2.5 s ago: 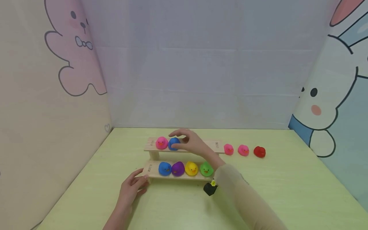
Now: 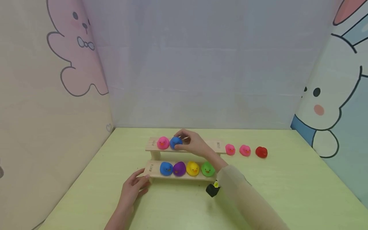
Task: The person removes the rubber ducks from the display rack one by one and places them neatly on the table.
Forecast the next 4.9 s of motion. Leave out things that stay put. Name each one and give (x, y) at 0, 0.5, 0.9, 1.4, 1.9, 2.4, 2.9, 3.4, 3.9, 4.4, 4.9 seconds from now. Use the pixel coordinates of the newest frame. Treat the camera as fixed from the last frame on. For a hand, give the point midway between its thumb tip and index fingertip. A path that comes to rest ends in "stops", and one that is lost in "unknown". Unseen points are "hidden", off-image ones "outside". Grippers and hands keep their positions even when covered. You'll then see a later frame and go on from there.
blue rubber duck: (176, 143) (183, 144) (193, 146) (207, 149) (221, 152) (231, 154) (235, 164) (234, 167) stops
right hand: (173, 143) (180, 144) (192, 146) (206, 149) (220, 153) (231, 155) (235, 165) (233, 169) stops

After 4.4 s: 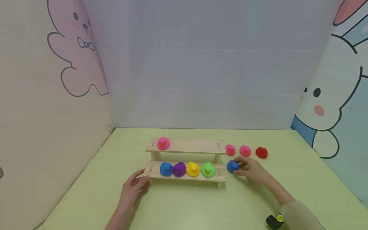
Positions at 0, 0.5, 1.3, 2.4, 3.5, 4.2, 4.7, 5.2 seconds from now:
right hand: (231, 169) (231, 167) (230, 144) (176, 131) (159, 142) (161, 141) stops

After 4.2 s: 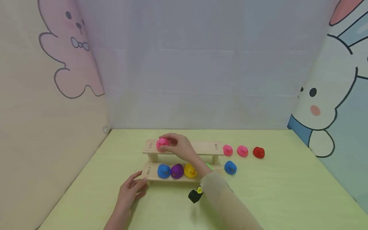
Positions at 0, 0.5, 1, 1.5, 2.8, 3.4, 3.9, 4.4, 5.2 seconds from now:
pink rubber duck: (163, 144) (163, 144) (163, 144) (162, 144) (193, 141) (228, 147) (244, 156) (247, 167) (247, 168)
right hand: (158, 143) (159, 141) (159, 142) (159, 142) (190, 140) (227, 145) (242, 155) (244, 167) (245, 168)

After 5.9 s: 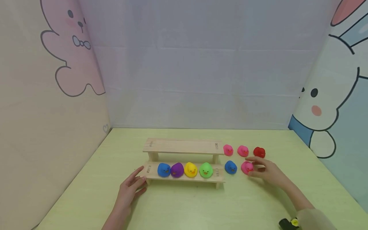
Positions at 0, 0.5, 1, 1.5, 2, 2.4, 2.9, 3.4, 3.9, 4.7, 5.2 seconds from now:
green rubber duck: (206, 170) (206, 170) (206, 170) (206, 170) (206, 170) (206, 170) (206, 171) (209, 171) (216, 167) (231, 165) (243, 164)
right hand: (245, 167) (239, 159) (226, 157) (210, 165) (203, 171) (203, 171) (203, 171) (207, 171) (216, 168) (231, 167) (243, 165)

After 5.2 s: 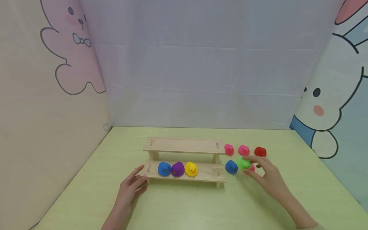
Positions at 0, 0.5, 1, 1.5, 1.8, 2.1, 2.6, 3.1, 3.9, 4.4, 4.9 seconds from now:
green rubber duck: (244, 164) (259, 162) (267, 166) stops
right hand: (244, 165) (258, 164) (267, 166) (269, 169) (269, 170) (269, 169) (268, 169) (267, 167) (255, 156) (228, 157) (205, 162)

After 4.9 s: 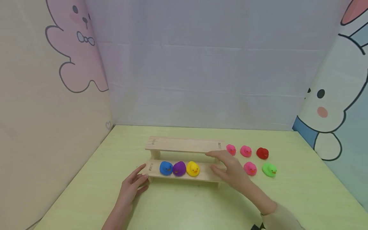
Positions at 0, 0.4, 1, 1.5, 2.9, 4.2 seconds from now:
yellow rubber duck: (193, 169) (193, 169) (192, 169) (195, 171) (212, 176) (234, 183)
right hand: (207, 161) (198, 165) (191, 169) (193, 171) (212, 178) (235, 186)

